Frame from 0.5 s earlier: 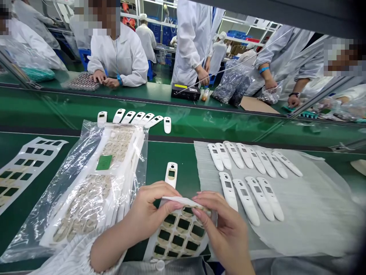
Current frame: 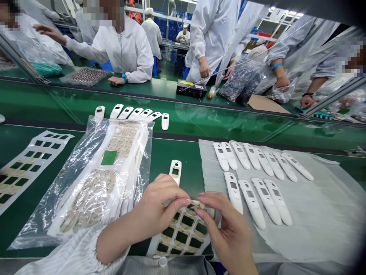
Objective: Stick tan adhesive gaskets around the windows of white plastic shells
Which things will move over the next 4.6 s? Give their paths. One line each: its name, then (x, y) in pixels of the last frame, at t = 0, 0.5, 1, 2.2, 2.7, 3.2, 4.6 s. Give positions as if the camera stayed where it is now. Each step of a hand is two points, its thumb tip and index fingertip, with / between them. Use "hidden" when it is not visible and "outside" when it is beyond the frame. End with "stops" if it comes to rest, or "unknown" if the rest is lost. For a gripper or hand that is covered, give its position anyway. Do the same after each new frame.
white backing sheet of tan gaskets: (182, 231) (184, 235) (187, 235) (162, 216) (145, 223) hidden (164, 238)
white plastic shell with gasket: (175, 173) (175, 173) (175, 173) (181, 122) (191, 120) (198, 125) (198, 125)
white plastic shell: (233, 192) (233, 192) (233, 192) hidden hidden (234, 194) (174, 177)
left hand: (187, 200)/(191, 205) (188, 201)/(191, 205) (193, 201)/(192, 204) (178, 222)/(170, 224) (125, 217)/(117, 228) unknown
right hand: (201, 209)/(199, 202) (203, 209)/(200, 209) (208, 221)/(206, 225) (180, 121)/(182, 118) (191, 117)/(192, 114) (230, 170)/(240, 150) (244, 190)/(265, 180)

